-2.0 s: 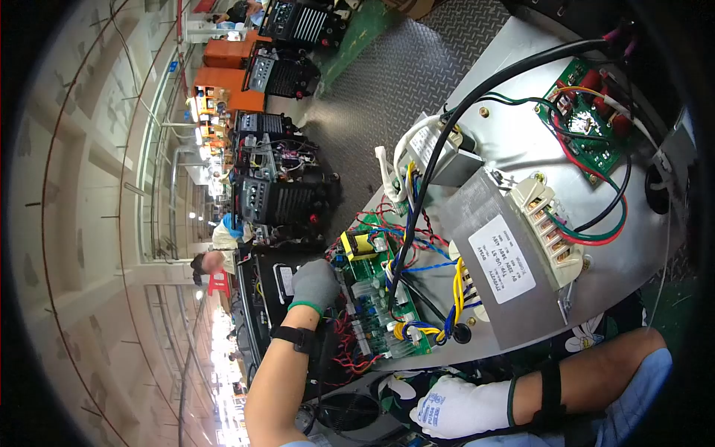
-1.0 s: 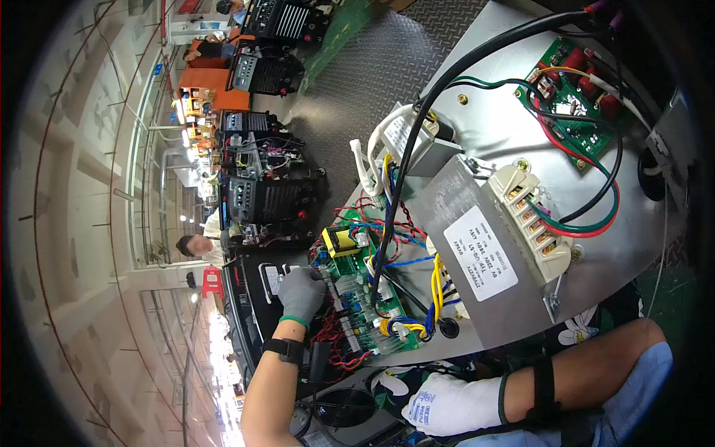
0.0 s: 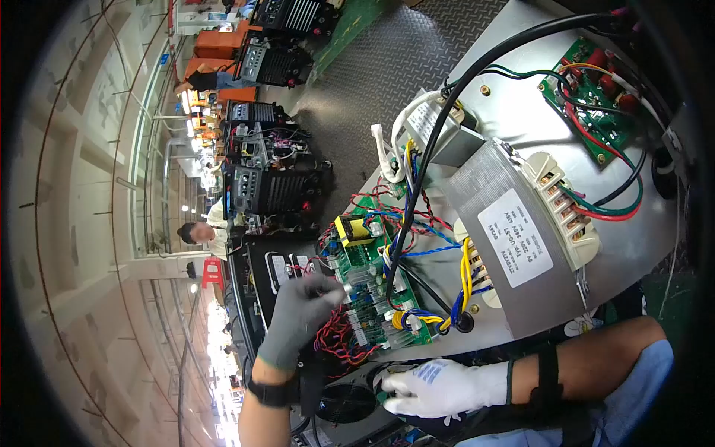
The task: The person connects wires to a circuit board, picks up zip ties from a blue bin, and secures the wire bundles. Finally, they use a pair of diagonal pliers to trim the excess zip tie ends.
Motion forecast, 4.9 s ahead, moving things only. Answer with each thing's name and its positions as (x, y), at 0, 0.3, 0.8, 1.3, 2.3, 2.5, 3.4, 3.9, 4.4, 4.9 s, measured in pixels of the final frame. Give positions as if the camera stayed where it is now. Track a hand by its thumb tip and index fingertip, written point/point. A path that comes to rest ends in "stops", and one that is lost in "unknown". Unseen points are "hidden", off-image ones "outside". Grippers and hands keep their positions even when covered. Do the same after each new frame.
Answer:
small white connector: (347, 289) (367, 358) hidden hidden hidden hidden hidden hidden hidden hidden
left hand: (343, 297)/(342, 294) (358, 367)/(358, 354) (325, 296)/(324, 295) (329, 273)/(326, 271) stops
right hand: (391, 405)/(396, 390) (375, 364)/(375, 362) (377, 361)/(376, 355) (377, 381)/(380, 374) (377, 391)/(380, 380) (376, 390)/(378, 380) (377, 392)/(379, 382) (375, 387)/(380, 380) (375, 393)/(381, 383) (372, 383)/(376, 377)

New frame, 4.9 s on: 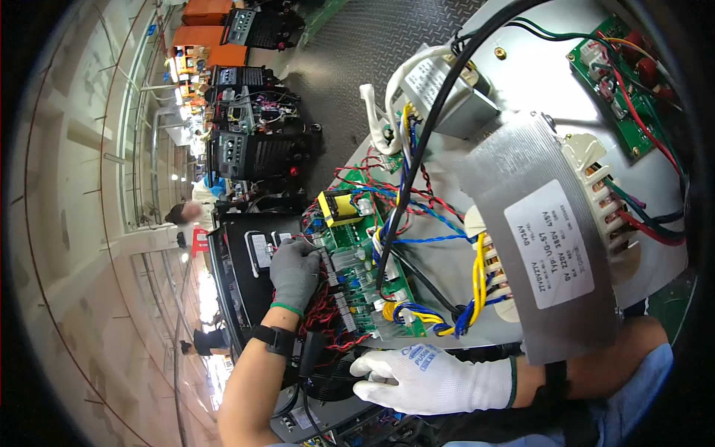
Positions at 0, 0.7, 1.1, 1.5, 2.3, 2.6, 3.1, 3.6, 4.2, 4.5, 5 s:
left hand: (316, 253)/(310, 252) (313, 244)/(307, 244) (261, 305)/(253, 279) (331, 407)/(328, 400) (424, 311)/(423, 304) (437, 328)/(435, 324) (461, 323)/(458, 321) (444, 334)/(442, 327) (413, 286)/(416, 298) (419, 292)/(413, 297) (388, 307)/(391, 305)
right hand: (359, 388)/(363, 376) (361, 398)/(366, 381) (400, 401)/(405, 380) (391, 397)/(392, 386) (421, 359)/(387, 351) (428, 359)/(391, 349) (419, 362)/(392, 354) (418, 361)/(396, 356) (418, 363)/(398, 360) (422, 358)/(402, 356) (409, 362)/(390, 363)

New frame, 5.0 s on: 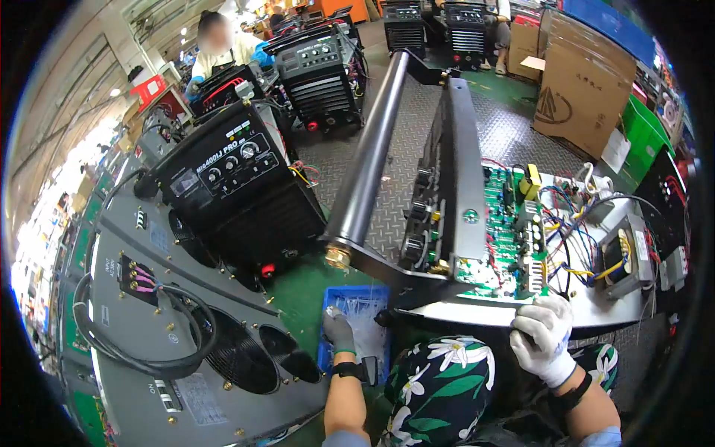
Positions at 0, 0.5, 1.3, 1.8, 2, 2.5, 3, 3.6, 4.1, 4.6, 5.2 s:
bunch of white zip ties: (334, 313) (311, 316) (360, 367) (546, 408) (585, 403) (620, 334) (583, 367) (618, 326) (595, 345) (669, 201) (638, 185)
single white zip tie: hidden hidden hidden hidden hidden hidden hidden (649, 304) (650, 276) (650, 255) (647, 217)
left hand: (335, 308)/(333, 309) (311, 307)/(313, 303) (273, 329)/(287, 323) (520, 389)/(542, 362) (580, 394)/(604, 388) (639, 335)/(636, 300) (603, 345)/(598, 345) (631, 325)/(616, 342) (596, 346)/(600, 327) (677, 205)/(665, 206) (643, 195)/(634, 201)
right hand: (518, 334)/(520, 323) (520, 336)/(528, 327) (530, 353)/(545, 325) (578, 380)/(561, 381) (603, 373)/(582, 371) (620, 352)/(616, 341) (624, 336)/(623, 276) (660, 297)/(657, 294) (625, 321)/(623, 318) (661, 256)/(644, 251) (651, 223)/(643, 217)

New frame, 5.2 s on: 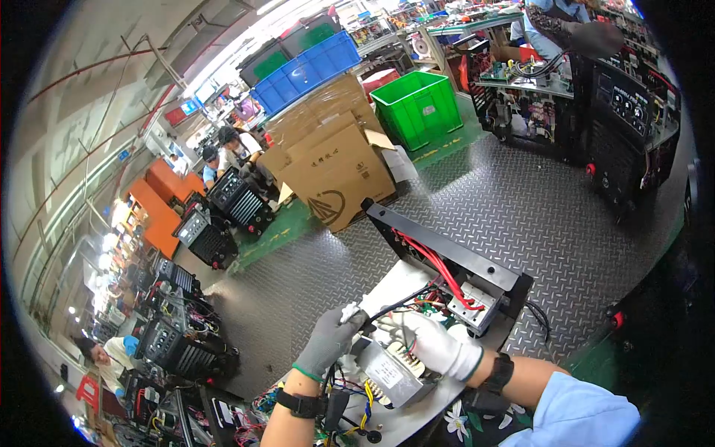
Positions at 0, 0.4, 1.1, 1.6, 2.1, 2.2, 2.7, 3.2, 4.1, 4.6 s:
bunch of white zip ties: (351, 313) (379, 309) (376, 315) (371, 297) (349, 301) (346, 301) (345, 302) (346, 300) (361, 318) (373, 317)
single white zip tie: (385, 322) (400, 325) (397, 326) (383, 315) (383, 312) (383, 311) (382, 312) (374, 302) (373, 337) hidden
left hand: (361, 316)/(363, 322) (378, 320)/(376, 318) (381, 330)/(385, 327) (380, 314)/(381, 311) (372, 312)/(376, 316) (370, 310)/(370, 315) (368, 312)/(369, 317) (371, 307)/(375, 309) (376, 324)/(379, 322) (382, 326)/(382, 320)
right hand: (397, 318)/(381, 327) (406, 345)/(407, 336) (397, 328)/(401, 333) (393, 319)/(395, 313) (387, 314)/(382, 305) (387, 315)/(383, 305) (389, 313)/(384, 304) (382, 300)/(370, 292) (373, 366)/(375, 352) (382, 323)/(378, 310)

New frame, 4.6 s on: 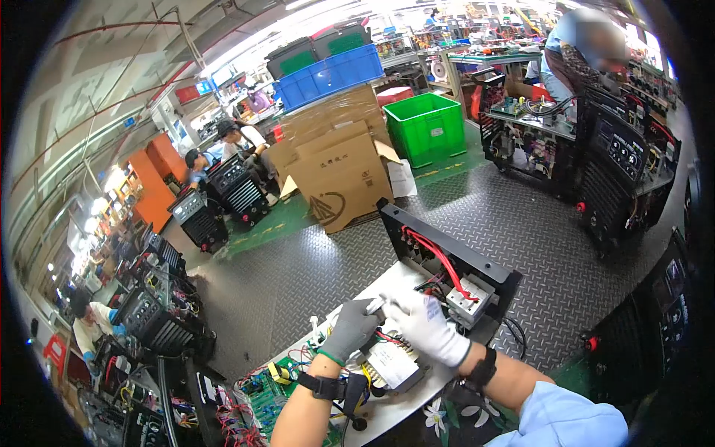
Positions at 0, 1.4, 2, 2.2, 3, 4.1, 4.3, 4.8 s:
bunch of white zip ties: (375, 304) (265, 408) (326, 386) (332, 380) (333, 341) (336, 327) (337, 321) (335, 319)
single white zip tie: hidden (373, 326) (332, 321) (339, 320) (340, 317) (342, 316) (341, 313) (330, 323)
left hand: (384, 313)/(382, 309) (309, 406)/(304, 384) (333, 386)/(338, 389) (342, 383)/(344, 384) (348, 341)/(345, 335) (348, 322)/(351, 322) (346, 319)/(341, 311) (350, 341)/(344, 338)
right hand: (388, 306)/(385, 295) (400, 352)/(397, 347) (360, 324)/(347, 321) (361, 319)/(351, 317) (344, 315)/(341, 314) (347, 314)/(339, 316) (345, 312)/(343, 314) (334, 333)/(336, 332)

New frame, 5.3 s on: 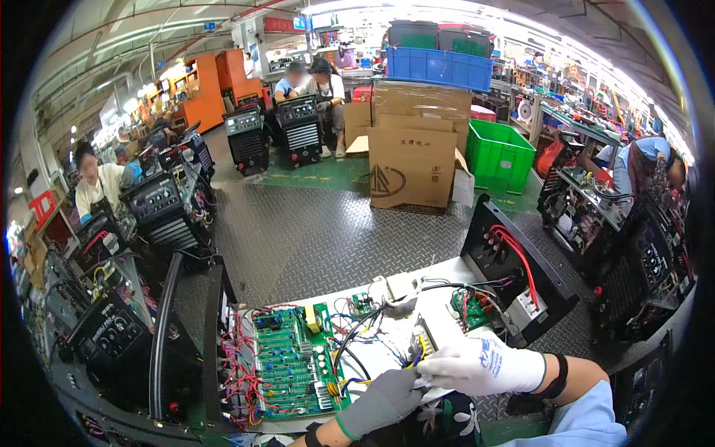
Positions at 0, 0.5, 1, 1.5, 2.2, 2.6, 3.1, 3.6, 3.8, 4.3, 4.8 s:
bunch of white zip ties: (430, 389) (318, 354) (351, 337) (351, 322) (365, 327) (367, 323) (367, 320) (369, 313) (372, 314) (371, 307) (380, 307)
single white zip tie: hidden (446, 318) (380, 298) (369, 303) (373, 310) (372, 310) (374, 309) (383, 307) (385, 305) (398, 265) (423, 261)
left hand: (417, 394)/(417, 383) (340, 360)/(354, 342) (359, 335)/(357, 338) (358, 323)/(350, 317) (376, 331)/(373, 336) (386, 318)/(387, 320) (385, 319)/(380, 326) (385, 314)/(378, 317) (388, 315)/(382, 317) (388, 310)/(378, 306) (384, 317)/(374, 302)
right hand: (430, 389)/(416, 369) (461, 324)/(455, 318) (388, 307)/(390, 281) (387, 307)/(378, 300) (382, 306)/(383, 306) (383, 305)/(380, 304) (382, 301)/(377, 295) (390, 299)/(388, 301) (390, 294)/(388, 298) (390, 304)/(387, 302) (414, 305)/(400, 294)

